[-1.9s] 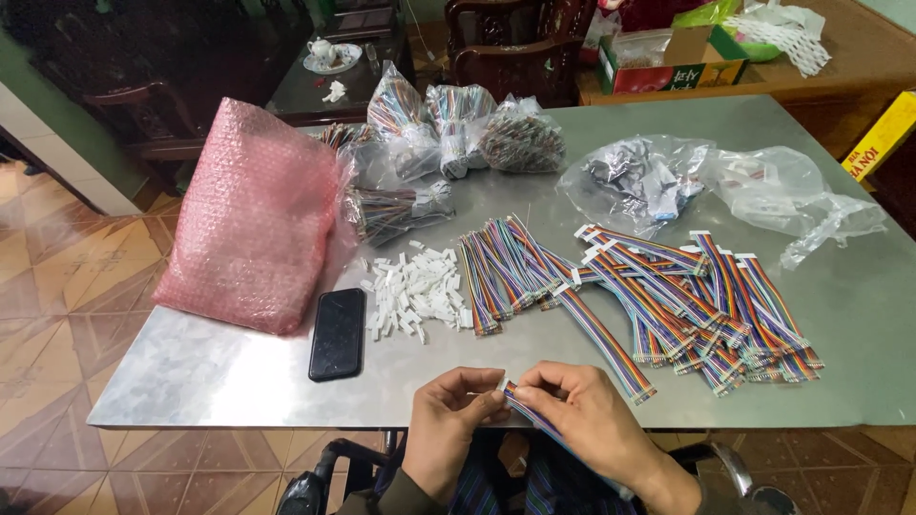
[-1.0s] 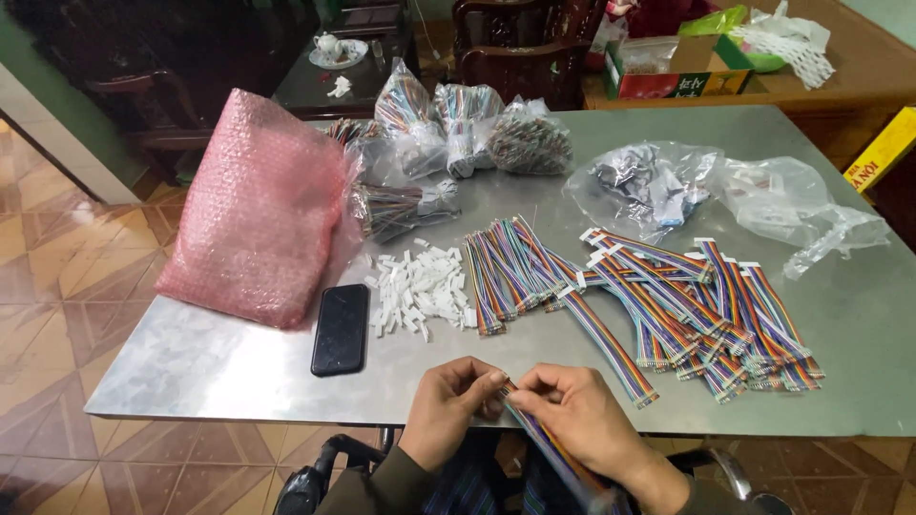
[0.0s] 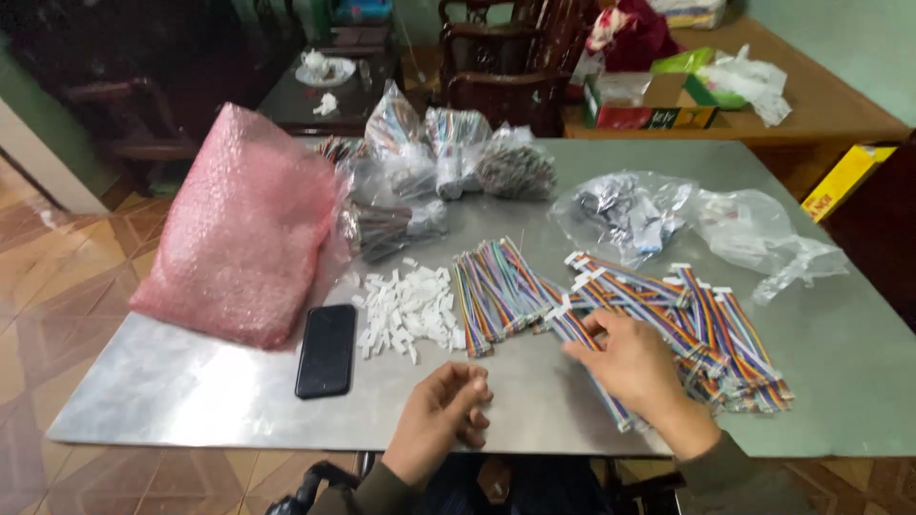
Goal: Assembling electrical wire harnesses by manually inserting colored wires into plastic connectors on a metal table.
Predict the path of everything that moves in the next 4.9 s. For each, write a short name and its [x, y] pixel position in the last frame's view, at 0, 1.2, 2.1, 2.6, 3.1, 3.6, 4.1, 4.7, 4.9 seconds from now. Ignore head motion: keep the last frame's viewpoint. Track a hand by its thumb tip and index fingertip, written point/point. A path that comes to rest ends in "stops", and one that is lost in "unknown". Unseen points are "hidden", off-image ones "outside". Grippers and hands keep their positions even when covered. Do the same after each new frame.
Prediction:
rainbow ribbon cable: [590, 351] [677, 299] stops
rainbow ribbon cable: [593, 375] [662, 303] stops
rainbow ribbon cable: hidden hidden [502, 368] [515, 383] [523, 392] [533, 434] [521, 460] [531, 468] [532, 472]
left hand: [481, 377]/[484, 378] [491, 378]/[498, 373] [499, 420]/[491, 397] [501, 416]/[478, 380] [511, 443]/[492, 382] [524, 490]/[508, 429] [511, 411]/[501, 415] [504, 405]/[493, 418] [500, 405]/[491, 418]
right hand: [567, 348]/[579, 343] [563, 288]/[569, 301] [497, 414]/[504, 424] [509, 409]/[504, 415] [497, 417]/[505, 421] [522, 390]/[532, 396] [496, 419]/[514, 440] [495, 432]/[514, 447] [491, 432]/[507, 448]

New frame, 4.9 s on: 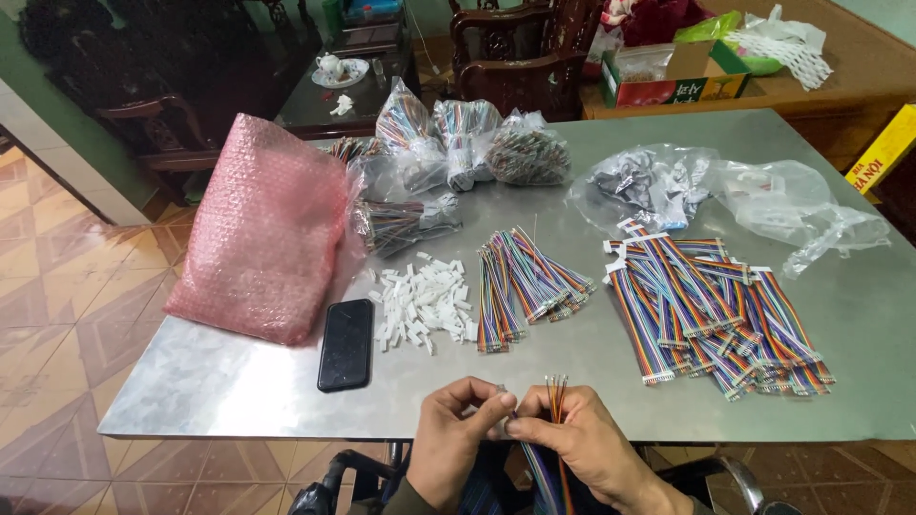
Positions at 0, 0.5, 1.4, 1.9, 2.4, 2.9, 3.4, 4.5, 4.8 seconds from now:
rainbow ribbon cable: [547, 461] [544, 425] [550, 413] [572, 419] [568, 397] [561, 399] [555, 403] stops
white plastic connector: hidden hidden hidden hidden [447, 364] [490, 379] [509, 386] [512, 395] [513, 393]
left hand: [514, 394]/[505, 408] [510, 390]/[501, 407] [513, 388]/[508, 400] [467, 363]/[434, 356] [453, 368]/[455, 364] [499, 387]/[500, 377] [505, 386]/[514, 372] [506, 397]/[514, 379] [508, 400]/[517, 380]
right hand: [504, 421]/[520, 438] [513, 415]/[528, 429] [514, 402]/[523, 420] [529, 387]/[534, 395] [532, 385]/[543, 404] [526, 395]/[527, 410] [523, 403]/[531, 416] [525, 407]/[537, 425] [539, 406]/[555, 425]

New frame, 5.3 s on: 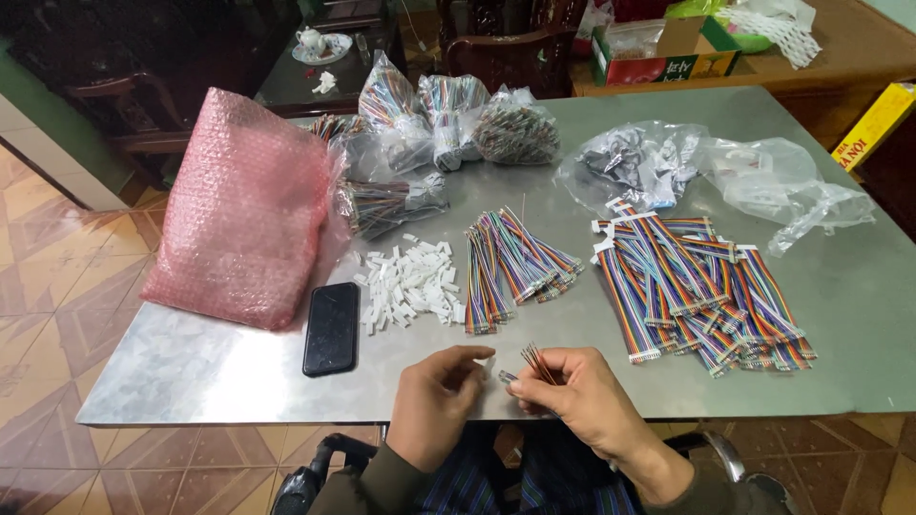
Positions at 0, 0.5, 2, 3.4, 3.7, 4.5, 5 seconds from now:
white plastic connector: [482, 363] hidden hidden [504, 370] stops
left hand: [486, 373]/[495, 357] [502, 366]/[506, 369] [479, 362]/[478, 361] [502, 368]/[506, 356] stops
right hand: [509, 385]/[519, 396] [509, 376]/[517, 387] [526, 372]/[532, 385] [515, 380]/[527, 398] [517, 382]/[529, 400] [525, 385]/[538, 399] [517, 377]/[520, 395]

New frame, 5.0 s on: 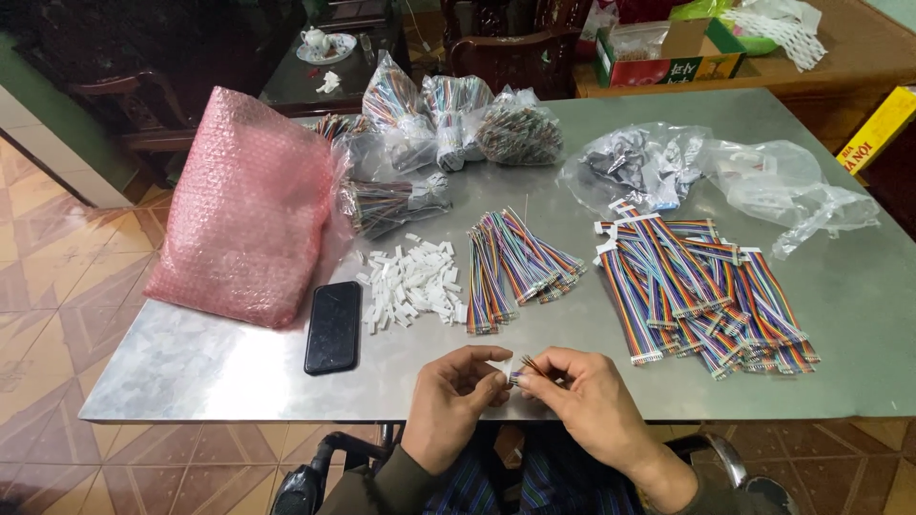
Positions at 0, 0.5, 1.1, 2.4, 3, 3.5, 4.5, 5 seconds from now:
rainbow ribbon cable: [544, 382] [541, 383] [556, 417] [535, 391] [532, 388] [544, 390] [517, 370] [525, 407]
white plastic connector: [508, 369] [508, 369] [505, 368] [505, 367] [502, 368] [537, 317] [515, 293] [531, 332]
left hand: [505, 373]/[511, 358] [501, 372]/[511, 357] [499, 373]/[507, 359] [503, 366]/[503, 384] [499, 366]/[492, 388] [561, 449]/[539, 434] [526, 432]/[507, 443] [533, 474]/[519, 477]
right hand: [516, 376]/[519, 394] [516, 386]/[524, 402] [511, 382]/[511, 398] [504, 383]/[513, 402] [506, 388]/[517, 410] [539, 337]/[531, 343] [517, 382]/[522, 389] [528, 361]/[529, 364]

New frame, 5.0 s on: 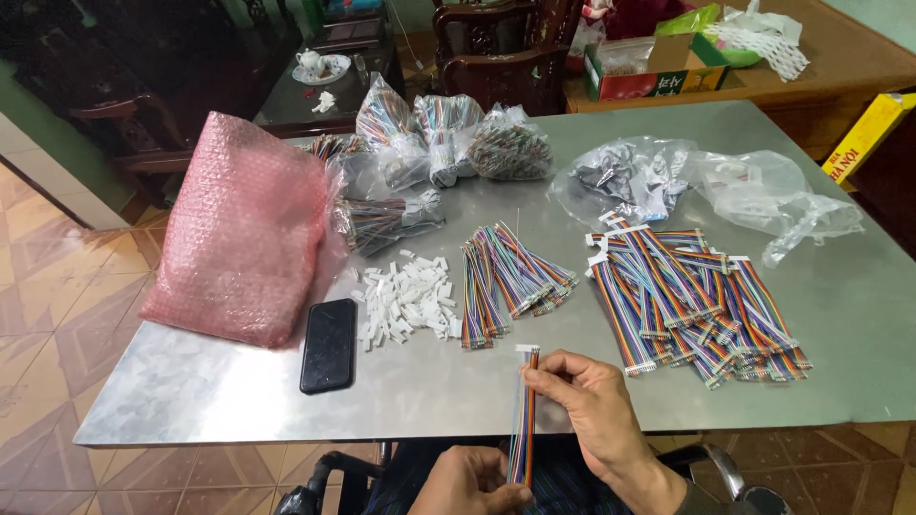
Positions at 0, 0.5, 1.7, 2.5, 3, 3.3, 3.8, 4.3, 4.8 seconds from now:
rainbow ribbon cable: [522, 423] [518, 462] [557, 461] [552, 466] [557, 469] [550, 461] [543, 445] [553, 446] [555, 452]
white plastic connector: [527, 348] [472, 395] [491, 415] [496, 397] stops
left hand: [533, 491]/[519, 495] [508, 405]/[496, 395] [492, 412]/[496, 400] [489, 397]/[497, 389] [500, 406]/[500, 392] stops
right hand: [525, 376]/[525, 380] [495, 414]/[514, 430] [511, 397]/[515, 409] [510, 408]/[510, 419] [515, 404]/[524, 424] [512, 405]/[517, 425] [508, 401]/[510, 415] stops

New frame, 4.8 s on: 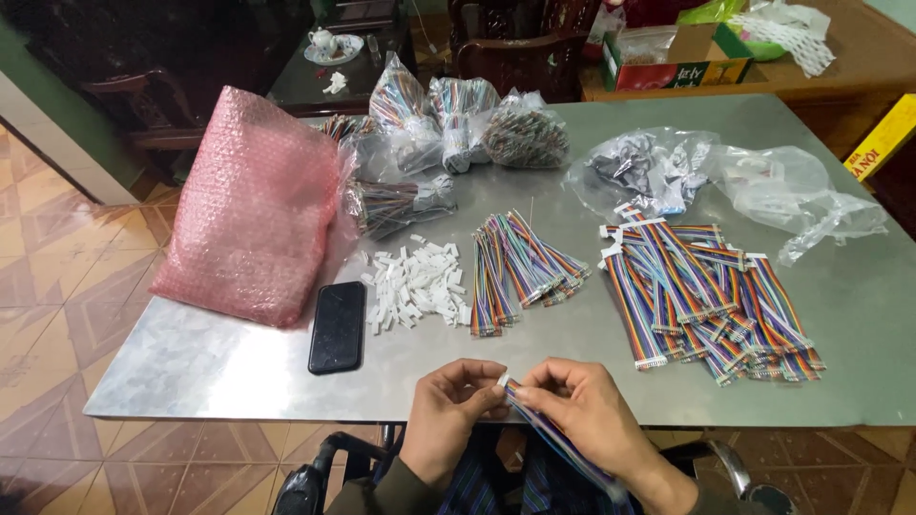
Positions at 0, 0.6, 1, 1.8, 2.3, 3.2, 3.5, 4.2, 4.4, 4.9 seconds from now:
rainbow ribbon cable: [561, 438] [554, 428] [555, 432] [549, 446] [554, 446] [543, 425] [557, 432] [539, 416] [540, 407] [552, 423]
left hand: [507, 384]/[506, 372] [502, 384]/[502, 371] [511, 388]/[506, 365] [509, 388]/[510, 370] [513, 391]/[517, 374] [498, 382]/[508, 370] [500, 381]/[508, 374] [504, 379]/[510, 389] [501, 375]/[504, 393] [493, 366]/[496, 389]

